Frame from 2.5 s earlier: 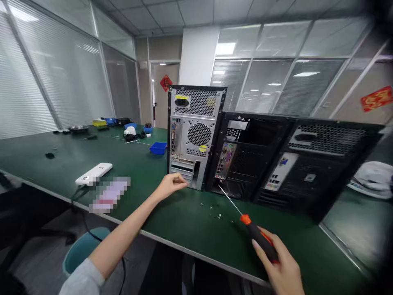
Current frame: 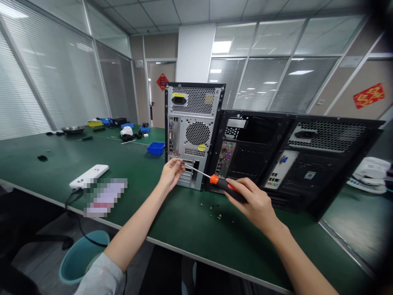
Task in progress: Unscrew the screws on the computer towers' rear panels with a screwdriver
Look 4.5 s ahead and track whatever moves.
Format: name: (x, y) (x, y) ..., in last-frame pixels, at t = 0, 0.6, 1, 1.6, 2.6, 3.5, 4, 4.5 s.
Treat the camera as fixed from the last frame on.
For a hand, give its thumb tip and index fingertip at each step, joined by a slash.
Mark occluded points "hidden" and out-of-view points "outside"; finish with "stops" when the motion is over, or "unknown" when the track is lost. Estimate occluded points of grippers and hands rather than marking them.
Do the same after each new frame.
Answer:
orange and black screwdriver: (221, 183) (222, 182) (219, 183) (223, 179) (227, 145) (166, 122) (161, 130) (160, 131)
small metal screw: (182, 163) (183, 165) (180, 163) (181, 165) hidden (153, 99) (153, 105) hidden
left hand: (181, 162)/(180, 161) (184, 164)/(182, 164) (180, 163)/(178, 163) (180, 165)/(180, 165) (163, 159)/(163, 157) unknown
right hand: (228, 191)/(225, 181) (231, 190)/(225, 180) (227, 193)/(233, 185) (233, 190)/(243, 176) (232, 158)/(258, 140) (170, 136)/(157, 137) (161, 147)/(154, 153) (155, 146)/(148, 149)

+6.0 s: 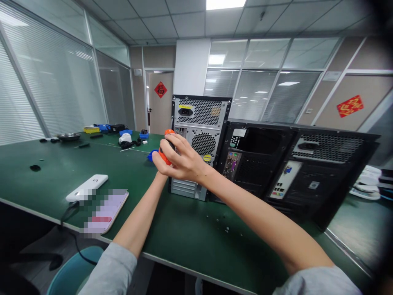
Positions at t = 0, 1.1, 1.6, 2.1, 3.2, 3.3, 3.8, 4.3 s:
orange and black screwdriver: (168, 141) (169, 143) (169, 144) (170, 149) (180, 158) (180, 158) (180, 156) (171, 141)
left hand: (189, 177)/(183, 159) (189, 166)/(166, 141) (188, 168)/(166, 143) (168, 114)/(176, 113) (177, 107)/(180, 94) stops
right hand: (161, 155)/(153, 157) (160, 158)/(154, 160) (161, 159)/(152, 162) (163, 167)/(156, 170) (173, 183)/(170, 187) (173, 183)/(170, 187) (172, 181)/(168, 184) (166, 159)/(156, 159)

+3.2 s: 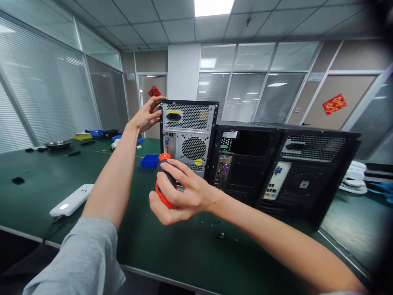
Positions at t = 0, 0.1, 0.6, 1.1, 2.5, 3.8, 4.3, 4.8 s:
orange and black screwdriver: (165, 168) (164, 168) (164, 166) (156, 151) (143, 142) (127, 130) (128, 129) (130, 132)
right hand: (158, 195)/(152, 201) (158, 195)/(152, 201) (157, 193)/(150, 198) (151, 169)/(139, 170) (139, 158)/(117, 154) (119, 131)/(103, 129) (114, 140)/(90, 126) (110, 134)/(101, 129)

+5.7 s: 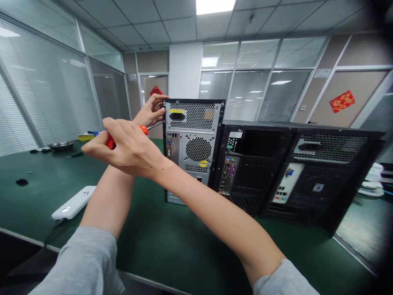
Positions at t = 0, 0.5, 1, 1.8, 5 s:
right hand: (98, 145)/(100, 139) (103, 141)/(98, 137) (121, 143)/(109, 141) (118, 143)/(99, 130) (154, 115)/(136, 133)

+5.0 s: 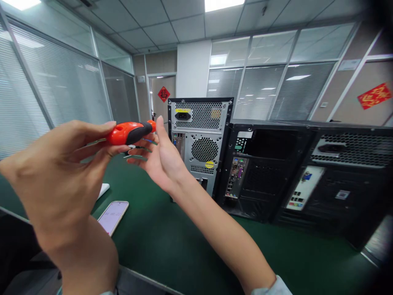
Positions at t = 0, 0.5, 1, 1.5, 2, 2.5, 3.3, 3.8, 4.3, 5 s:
right hand: (157, 115)/(139, 134) (140, 115)/(140, 128) unknown

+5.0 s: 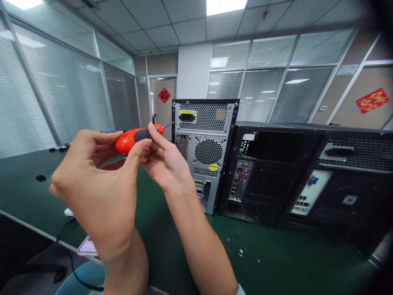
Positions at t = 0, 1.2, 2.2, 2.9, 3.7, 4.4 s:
orange and black screwdriver: (141, 137) (139, 131) (149, 133) (143, 124) (144, 123) (146, 127)
left hand: (145, 141)/(126, 137) (150, 124)/(139, 115) (125, 117)/(146, 138) (115, 102)/(137, 137) (134, 105)/(144, 100) (140, 114)/(138, 119)

